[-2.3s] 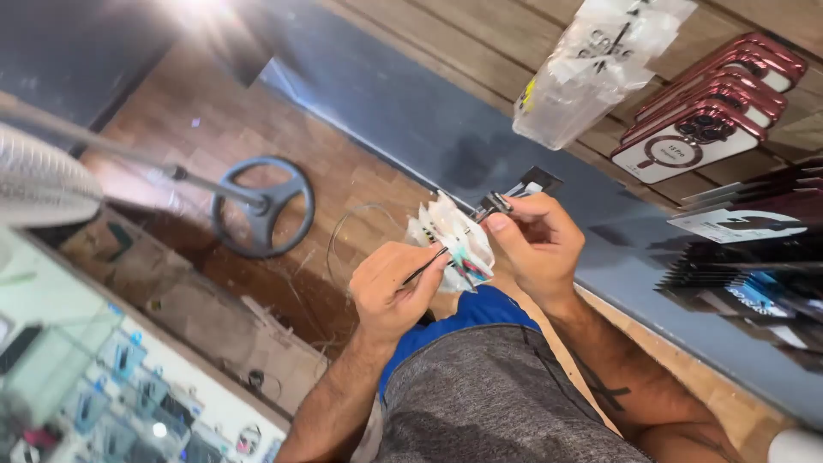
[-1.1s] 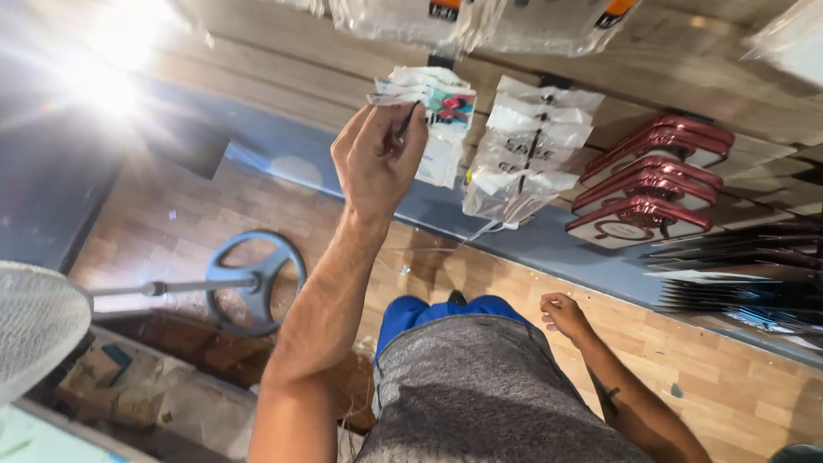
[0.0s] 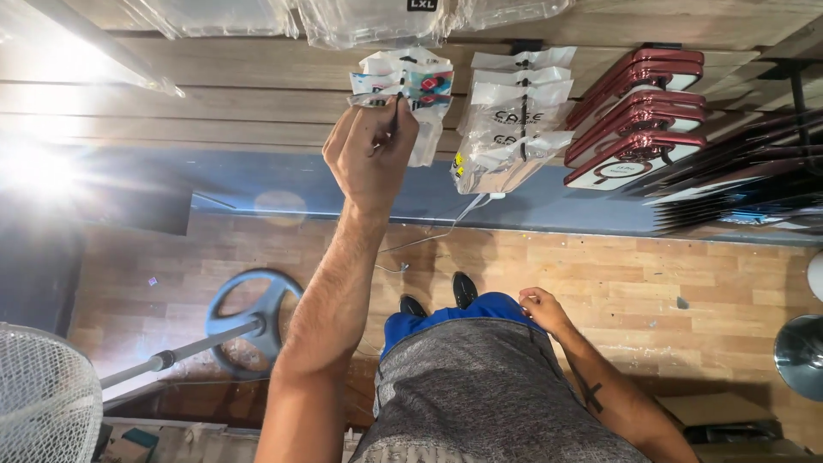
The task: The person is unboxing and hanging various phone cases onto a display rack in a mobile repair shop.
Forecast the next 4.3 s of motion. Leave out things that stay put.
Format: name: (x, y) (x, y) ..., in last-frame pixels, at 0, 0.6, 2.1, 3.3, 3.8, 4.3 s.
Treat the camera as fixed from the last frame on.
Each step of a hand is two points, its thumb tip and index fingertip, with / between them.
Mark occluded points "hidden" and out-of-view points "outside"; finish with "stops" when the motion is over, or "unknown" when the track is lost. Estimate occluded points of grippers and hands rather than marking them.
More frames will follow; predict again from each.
left hand: (393, 101)/(397, 107) (390, 106)/(392, 119) (397, 104)/(399, 113) (394, 95)/(396, 109) (403, 107)/(399, 117) (336, 117)/(321, 80)
right hand: (521, 299)/(521, 296) (520, 296)/(521, 292) (521, 292)/(522, 289) (517, 295)/(516, 290) (508, 286)/(507, 281) (428, 223)/(445, 164)

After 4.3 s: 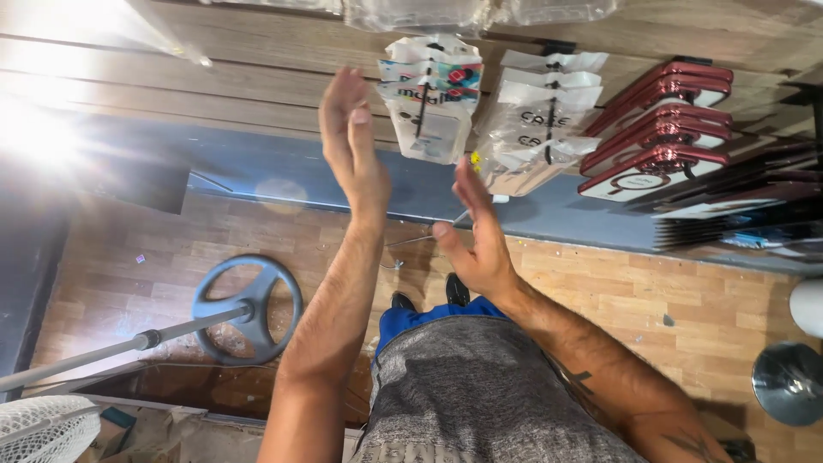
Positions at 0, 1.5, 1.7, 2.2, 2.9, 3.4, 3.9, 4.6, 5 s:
bunch of packaged phone cases on a hook: (431, 98) (426, 118) (426, 116) (426, 116) (435, 100) (430, 102) (429, 96) (417, 101) (416, 102)
left hand: (359, 109)/(345, 71) (370, 188)/(360, 112) (349, 204)/(339, 125) (339, 301)/(336, 289) (430, 145)/(410, 166) (423, 125)/(421, 153) (411, 116)/(410, 146) (401, 125)/(399, 147) (412, 135)/(402, 152)
right hand: (440, 224)/(462, 166) (445, 182)/(477, 138) (440, 219)/(475, 165) (391, 345)/(384, 329) (460, 319)/(446, 304) (469, 308)/(454, 294) (461, 302)/(448, 287) stops

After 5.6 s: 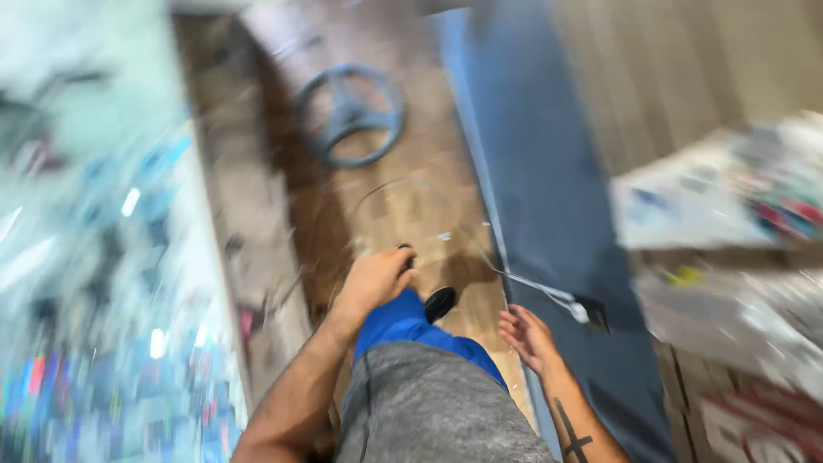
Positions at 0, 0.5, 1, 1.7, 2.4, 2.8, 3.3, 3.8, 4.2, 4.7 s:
stack of clear bagged phone cases: hidden outside outside outside (60, 444) outside outside outside outside outside
left hand: (411, 273)/(411, 256) (372, 342)/(367, 323) (165, 432)/(176, 403) outside outside outside outside outside outside outside
right hand: (518, 309)/(510, 307) (467, 276)/(469, 274) (282, 353)/(286, 349) outside outside outside outside outside outside outside

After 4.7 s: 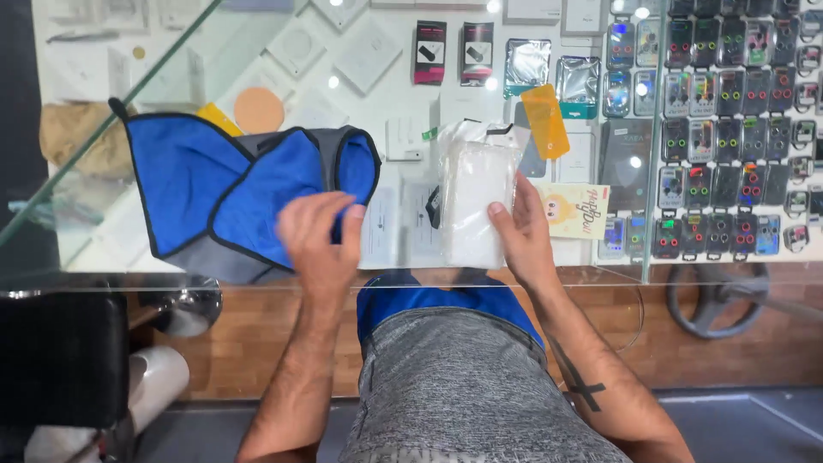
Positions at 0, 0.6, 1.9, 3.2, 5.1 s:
stack of clear bagged phone cases: (478, 193) (474, 197) (479, 196) (474, 197) (585, 185)
black metal display hook: (499, 130) (488, 127) (480, 136) stops
left hand: (361, 207)/(357, 201) (444, 212)/(441, 190) (447, 217)/(449, 197) (436, 223)/(444, 196) unknown
right hand: (494, 205)/(518, 173) (498, 203)/(512, 181) (495, 215)/(505, 200) (511, 219)/(521, 198) (608, 227)/(604, 216)

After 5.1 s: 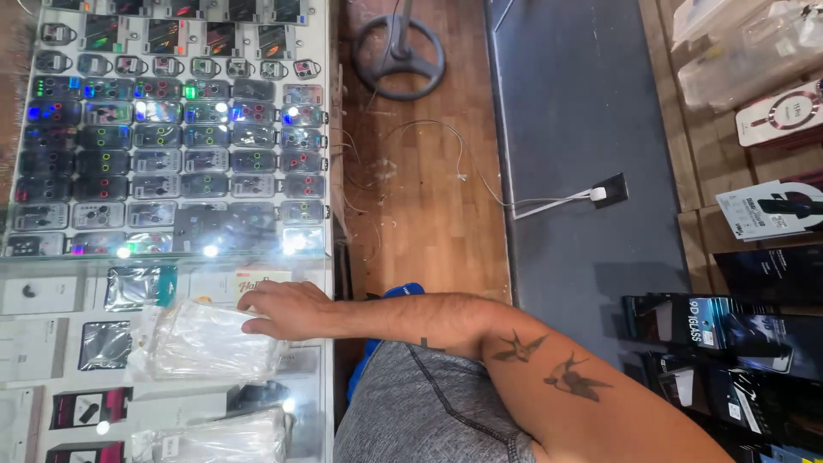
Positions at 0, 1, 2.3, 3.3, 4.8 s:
stack of clear bagged phone cases: (206, 341) (220, 348) (198, 374) (182, 395) (182, 395)
right hand: (246, 326)/(244, 311) outside/(226, 437) (209, 368)/(194, 347) (210, 455)/(206, 443) outside/(202, 449)

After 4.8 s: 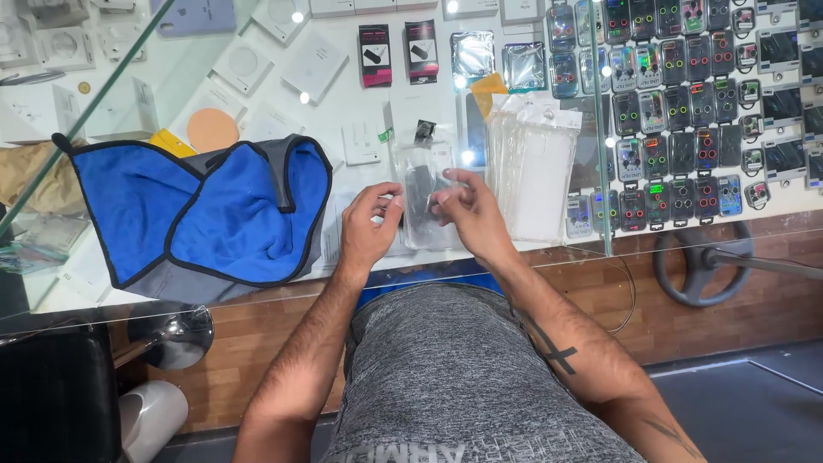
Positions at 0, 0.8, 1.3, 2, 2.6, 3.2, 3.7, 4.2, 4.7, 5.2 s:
stack of clear bagged phone cases: (531, 170) (531, 170) (535, 162) (530, 158) (635, 109) (631, 117) (631, 117) (631, 117) (634, 112) (615, 127)
blue and grey cloth: (199, 216) (199, 216) (199, 216) (199, 216) (199, 216) (199, 216) (199, 216) (199, 216) (199, 216) (241, 217)
black metal display hook: (424, 131) (424, 131) (424, 131) (424, 131) (424, 131) (421, 135) (433, 100) stops
single clear bagged phone case: (427, 190) (514, 163) (538, 162) (533, 158) (637, 109) (634, 119) (634, 119) (634, 119) (637, 112) (504, 179)
left hand: (397, 198)/(398, 186) (397, 194)/(397, 182) (402, 197)/(401, 186) (401, 196)/(400, 188) (399, 199)/(401, 192) (395, 198)/(399, 190) (386, 208)/(388, 200) (307, 205)/(291, 190) (315, 208)/(305, 193) (370, 224)/(356, 197)
right hand: (442, 193)/(449, 174) (537, 177)/(555, 145) (517, 196)/(567, 157) (485, 201)/(496, 161) (583, 149)/(597, 110) (420, 149)/(431, 125) (436, 108)/(452, 78) (485, 172)/(481, 168) (615, 150)/(672, 123) (485, 233)/(523, 188)

